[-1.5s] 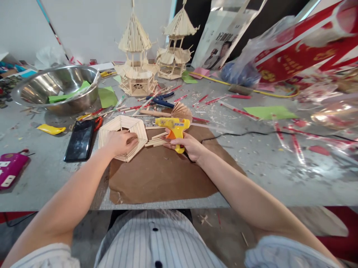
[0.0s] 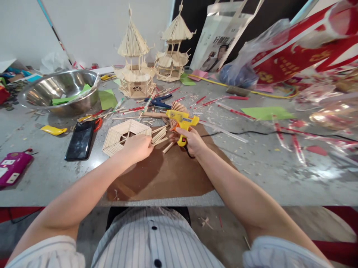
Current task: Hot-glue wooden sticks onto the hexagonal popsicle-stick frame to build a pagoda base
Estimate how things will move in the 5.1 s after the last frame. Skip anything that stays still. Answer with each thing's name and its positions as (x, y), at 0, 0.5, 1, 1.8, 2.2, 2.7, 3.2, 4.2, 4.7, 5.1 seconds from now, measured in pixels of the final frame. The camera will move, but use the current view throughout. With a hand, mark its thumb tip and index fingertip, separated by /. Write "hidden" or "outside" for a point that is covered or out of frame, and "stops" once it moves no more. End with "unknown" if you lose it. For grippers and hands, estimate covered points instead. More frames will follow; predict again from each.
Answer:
yellow hot glue gun: (183, 122) (170, 121) (167, 129) (169, 129) (167, 130) (168, 130) (167, 130) (173, 126) (165, 133) (175, 125)
short wooden stick: hidden (144, 140) (141, 136) (138, 134) (139, 135) (139, 134) (137, 133) (120, 125) (121, 123) (139, 136)
left hand: (152, 147)/(148, 149) (141, 142)/(137, 142) (143, 139)/(140, 133) (141, 134)/(135, 138) (142, 136)/(135, 140) (139, 137)/(136, 140) (138, 135)/(136, 141) (124, 124)/(125, 128) (125, 124)/(123, 129) (143, 141)/(139, 142)
right hand: (175, 129)/(175, 126) (163, 127)/(163, 125) (157, 140)/(158, 139) (158, 140)/(159, 137) (160, 142)/(160, 136) (161, 142)/(160, 135) (161, 144)/(160, 135) (165, 138)/(167, 130) (159, 145)/(158, 134) (167, 136)/(168, 132)

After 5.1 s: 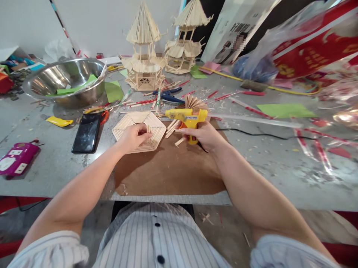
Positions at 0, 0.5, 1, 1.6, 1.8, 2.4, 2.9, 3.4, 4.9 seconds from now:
yellow hot glue gun: (189, 119) (186, 131) (180, 143) (180, 144) (180, 144) (180, 144) (181, 143) (182, 141) hidden
short wooden stick: (148, 130) (150, 132) (152, 134) (153, 135) (152, 135) (152, 134) (152, 135) (153, 136) (145, 127)
left hand: (152, 135)/(148, 137) (152, 137)/(152, 137) (154, 140)/(154, 140) (155, 142)/(155, 140) (155, 142)/(154, 141) (154, 141)/(152, 140) (155, 142)/(154, 141) (156, 142)/(154, 143) (144, 125)/(145, 126)
right hand: (179, 130)/(179, 126) (181, 139)/(181, 136) (177, 152)/(173, 149) (176, 152)/(176, 151) (176, 152)/(178, 152) (175, 153)/(174, 151) (176, 152)/(177, 150) (177, 150)/(174, 146) unknown

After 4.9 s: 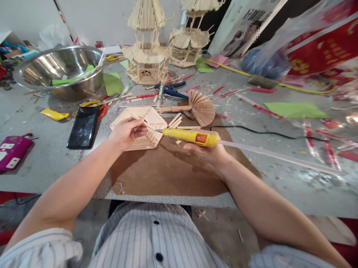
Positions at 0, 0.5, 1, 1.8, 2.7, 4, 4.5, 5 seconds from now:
short wooden stick: (144, 123) (144, 123) (144, 122) (153, 132) stops
left hand: (143, 120)/(144, 122) (142, 120)/(144, 121) (143, 120)/(144, 121) (154, 140)/(155, 139) stops

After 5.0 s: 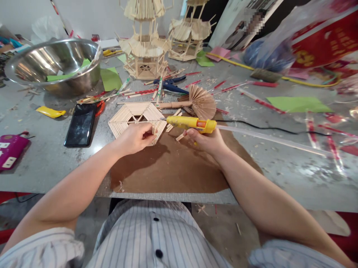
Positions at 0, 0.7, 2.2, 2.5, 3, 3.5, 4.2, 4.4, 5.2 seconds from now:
yellow hot glue gun: (193, 124) (199, 117) (198, 117) (199, 116) (199, 116) (197, 116) stops
right hand: (184, 130)/(185, 130) (194, 119)/(190, 124) (192, 119)/(190, 125) (193, 119)/(189, 125) (193, 118)/(189, 124) (191, 118)/(187, 121) stops

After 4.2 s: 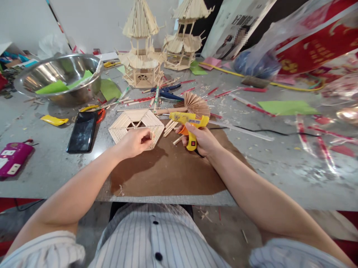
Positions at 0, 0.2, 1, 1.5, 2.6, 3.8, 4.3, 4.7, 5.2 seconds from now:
left hand: (151, 142)/(149, 143) (151, 142)/(150, 143) (151, 142)/(150, 143) (151, 142)/(150, 143) (151, 141)/(150, 143) (152, 143)/(149, 144) (136, 139)/(145, 132) (140, 145)/(146, 136) (157, 144)/(151, 145)

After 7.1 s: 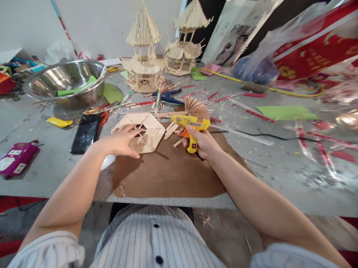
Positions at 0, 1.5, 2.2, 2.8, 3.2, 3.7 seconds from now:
hexagonal popsicle-stick frame: (139, 132) (140, 124) (141, 124) (140, 122) (140, 121) (137, 122)
left hand: (139, 156)/(144, 130) (118, 124)/(124, 119) (120, 126)/(118, 125) (114, 117)/(120, 110) (158, 151)/(158, 141) (151, 144)/(149, 135)

